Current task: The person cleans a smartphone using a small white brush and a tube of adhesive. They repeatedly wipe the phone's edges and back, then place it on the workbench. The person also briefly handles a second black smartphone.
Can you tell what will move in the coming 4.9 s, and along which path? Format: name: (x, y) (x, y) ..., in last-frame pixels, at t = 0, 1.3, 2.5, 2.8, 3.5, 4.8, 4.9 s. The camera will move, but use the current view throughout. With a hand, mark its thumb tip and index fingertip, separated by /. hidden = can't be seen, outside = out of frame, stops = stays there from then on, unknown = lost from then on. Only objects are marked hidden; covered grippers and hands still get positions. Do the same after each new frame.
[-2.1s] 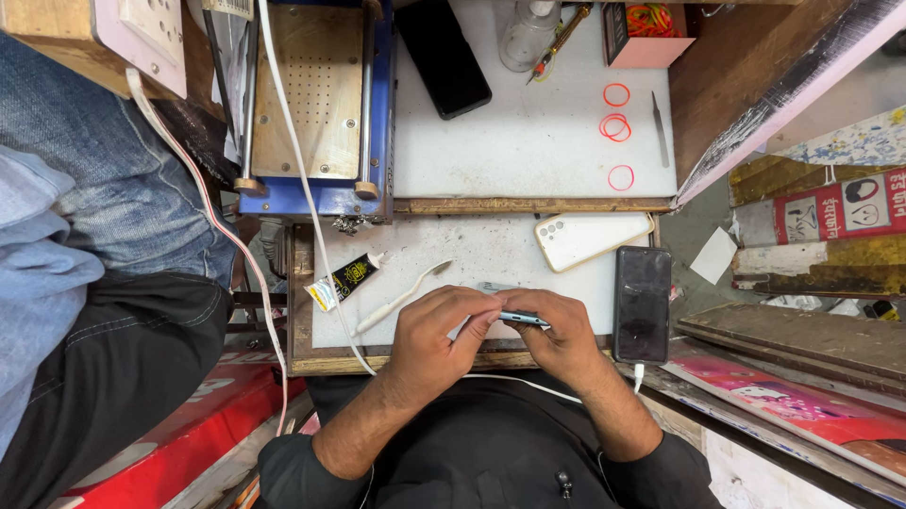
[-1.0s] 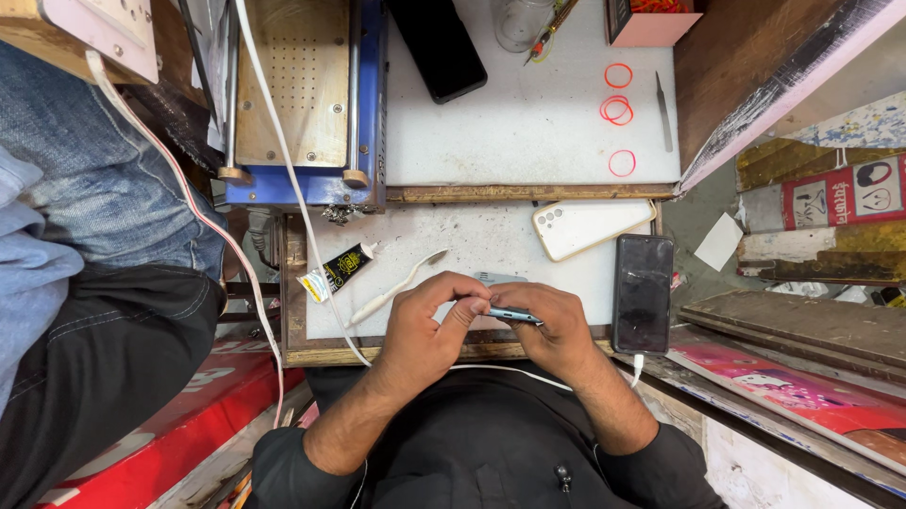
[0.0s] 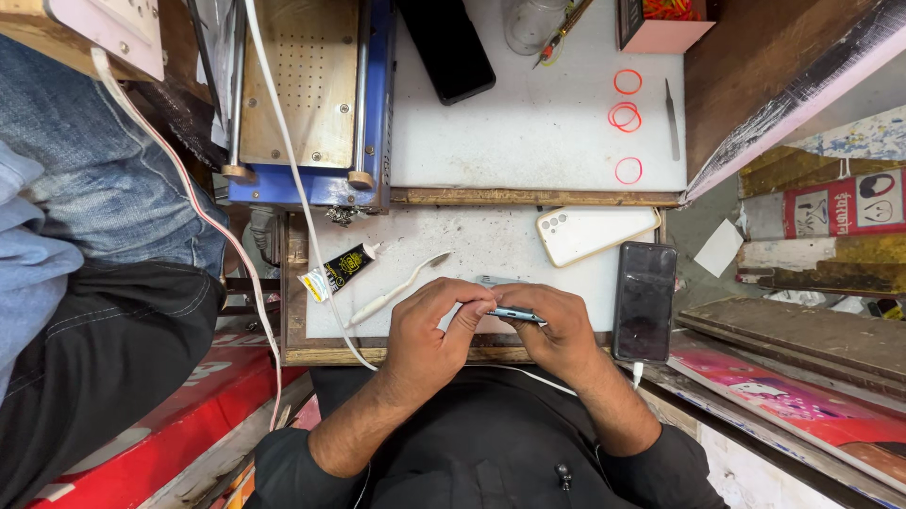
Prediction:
light blue smartphone: (505, 308) (508, 309) (501, 303) (506, 304) (492, 293) (502, 292) (502, 294)
white toothbrush: (399, 290) (399, 290) (399, 290) (409, 294) (433, 304) (438, 297) (442, 303)
left hand: (486, 302)/(486, 295) (482, 302)/(484, 298) (428, 31)/(429, 7) (437, 252)/(435, 234) (434, 322)/(432, 281) (435, 331)/(446, 283) (435, 335)/(454, 286)
right hand: (515, 311)/(495, 295) (509, 307)/(490, 289) (508, 305)/(493, 291) (498, 298)/(493, 283) (483, 294)/(487, 273) stops

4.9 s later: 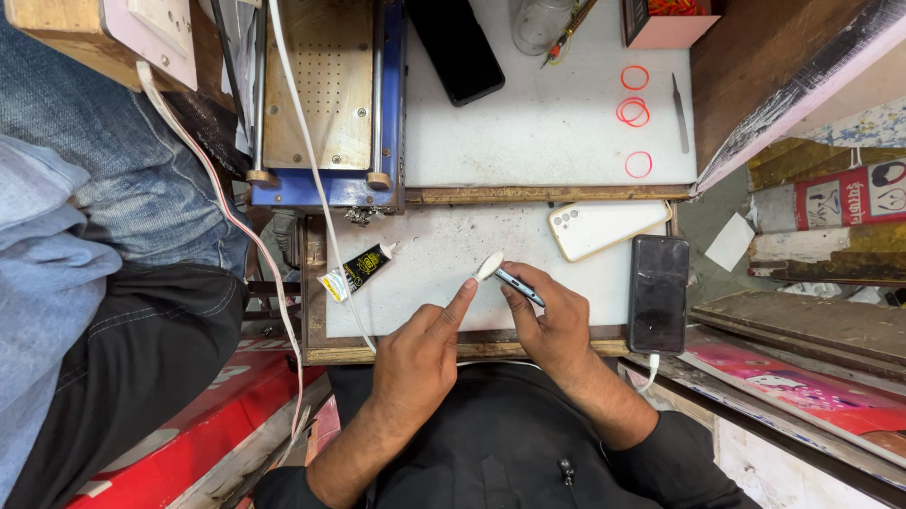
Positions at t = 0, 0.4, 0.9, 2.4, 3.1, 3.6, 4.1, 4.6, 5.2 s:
left hand: (453, 328)/(470, 279) (454, 334)/(476, 285) (454, 329)/(469, 283) (440, 327)/(472, 288) (446, 318)/(442, 271) (475, 320)/(463, 270) (471, 323)/(466, 279) (459, 327)/(461, 282) (455, 325)/(457, 279)

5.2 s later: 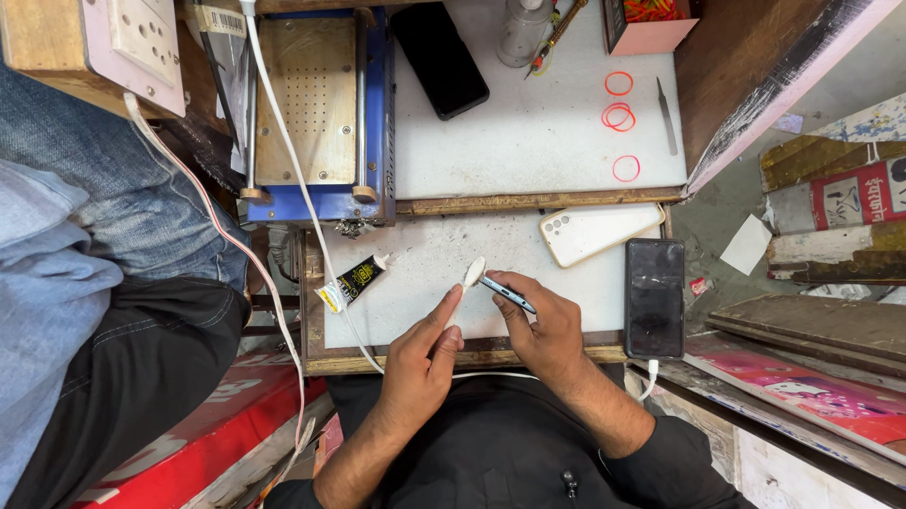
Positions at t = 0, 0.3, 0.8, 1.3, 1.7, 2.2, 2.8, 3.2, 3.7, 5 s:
light blue smartphone: (508, 294) (507, 293) (507, 296) (503, 297) (505, 294) (507, 292) (513, 305) (504, 309) (498, 311) (505, 303)
white toothbrush: (453, 307) (455, 308) (454, 308) (448, 313) (455, 316) (452, 311) (453, 327) (448, 325) (444, 327) (449, 319)
left hand: (456, 333)/(457, 287) (461, 340)/(464, 293) (459, 338)/(461, 287) (456, 339)/(459, 289) (451, 344)/(456, 294) (453, 336)/(464, 285) (457, 353)/(456, 298) (452, 349)/(468, 299) (448, 343)/(469, 302) (445, 332)/(476, 293)
right hand: (495, 297)/(497, 275) (494, 295)/(498, 275) (493, 294)/(495, 274) (493, 297)/(492, 274) (492, 293)/(493, 270) (497, 293)/(499, 270) (508, 311)/(476, 273) (498, 311)/(469, 276) (494, 310)/(463, 279) (495, 304)/(472, 272)

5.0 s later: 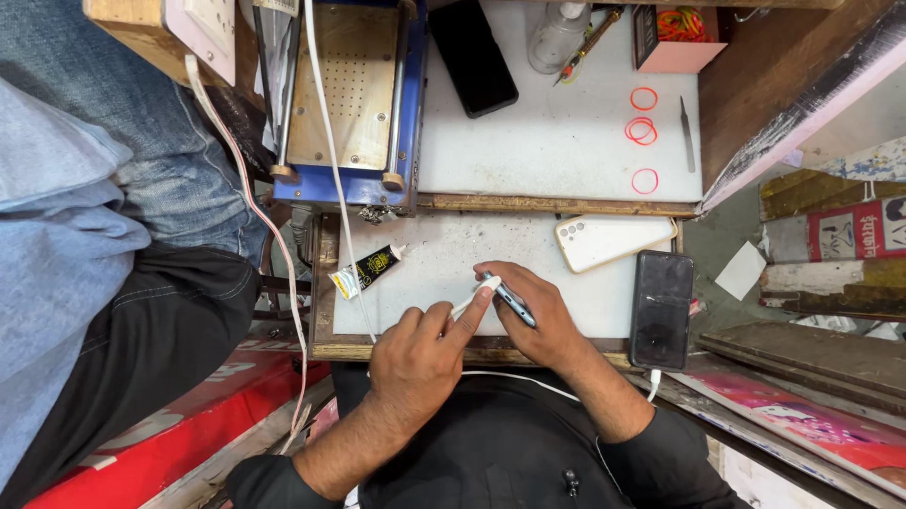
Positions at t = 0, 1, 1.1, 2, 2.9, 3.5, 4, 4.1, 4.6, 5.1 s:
light blue smartphone: (511, 300) (515, 303) (513, 303) (508, 309) (492, 301) (500, 293) stops
white toothbrush: (456, 311) (459, 313) (457, 312) (470, 346) (472, 339) (455, 302) (452, 303) (453, 302) (458, 304) (461, 296)
left hand: (450, 324)/(485, 287) (459, 328)/(487, 287) (456, 328)/(484, 287) (480, 344)/(481, 318) (472, 349)/(498, 314) (483, 302)/(474, 276) (480, 308)/(469, 282) (482, 309)/(471, 283) (486, 309)/(476, 283) (486, 299)/(477, 272)
right hand: (501, 300)/(481, 267) (504, 304)/(485, 270) (503, 303)/(484, 270) (481, 334)/(525, 276) (488, 306)/(484, 269) (561, 412)/(544, 396) outside outside outside (516, 324)/(518, 273)

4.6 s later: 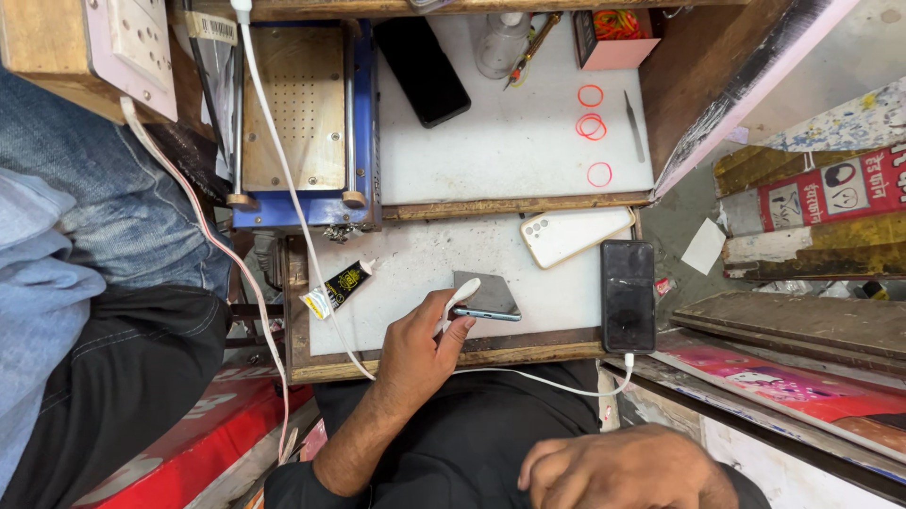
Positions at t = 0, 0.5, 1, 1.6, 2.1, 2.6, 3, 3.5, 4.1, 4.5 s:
light blue smartphone: (486, 301) (486, 301) (478, 277) (474, 279) (482, 275) (483, 275) (470, 270) stops
white toothbrush: (443, 315) (445, 307) (462, 315) (456, 315) (464, 307) (465, 306) (457, 300) (459, 305) (453, 312) (460, 300)
left hand: (471, 317)/(459, 292) (470, 307)/(459, 282) (461, 328)/(482, 280) (447, 338)/(480, 286) (465, 327)/(497, 278) (456, 329)/(498, 276) (452, 318)/(482, 270) (460, 322)/(486, 271) (464, 325)/(480, 279) (456, 318)/(488, 272)
right hand: outside (502, 330)/(499, 279) (491, 300)/(478, 262) (482, 301)/(471, 260) (489, 298)/(478, 260) (492, 295)/(481, 258) (478, 292)/(468, 255) stops

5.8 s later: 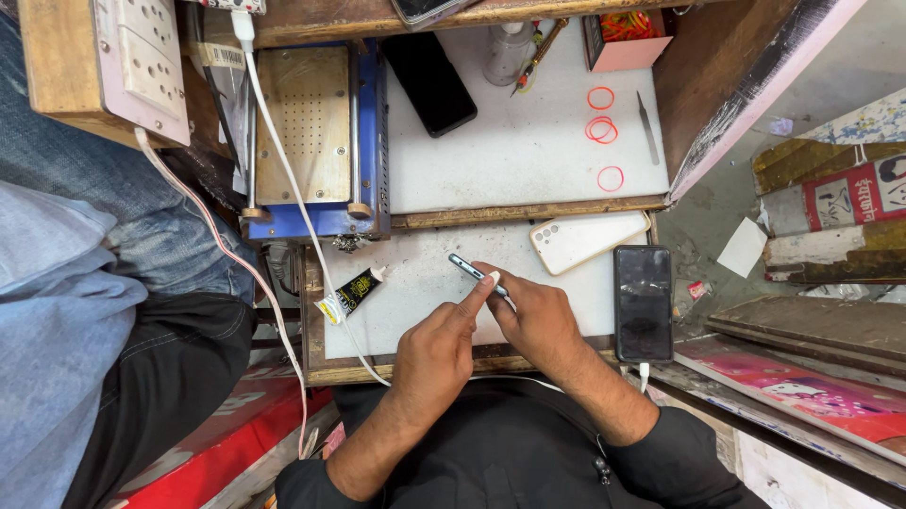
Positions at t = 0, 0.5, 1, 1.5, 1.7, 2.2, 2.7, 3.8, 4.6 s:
light blue smartphone: (480, 277) (474, 276) (474, 280) (477, 279) (476, 277) (474, 282) (492, 286) (492, 332) (499, 366)
white toothbrush: (466, 307) (459, 307) (456, 308) (459, 313) (459, 313) (455, 312) (405, 312) (493, 110) (493, 110)
left hand: (466, 322)/(488, 276) (463, 323)/(483, 275) (457, 326)/(481, 280) (454, 330)/(486, 282) (457, 329)/(491, 281) (457, 327)/(477, 281) (418, 321)/(406, 274) (477, 334)/(467, 320) (484, 364)/(477, 359)
right hand: (488, 297)/(476, 261) (487, 299)/(475, 264) (482, 300)/(472, 265) (485, 302)/(474, 265) (486, 299)/(475, 265) (484, 300)/(474, 265) (496, 298)/(489, 270) (504, 342)/(494, 315) (513, 354)/(510, 343)

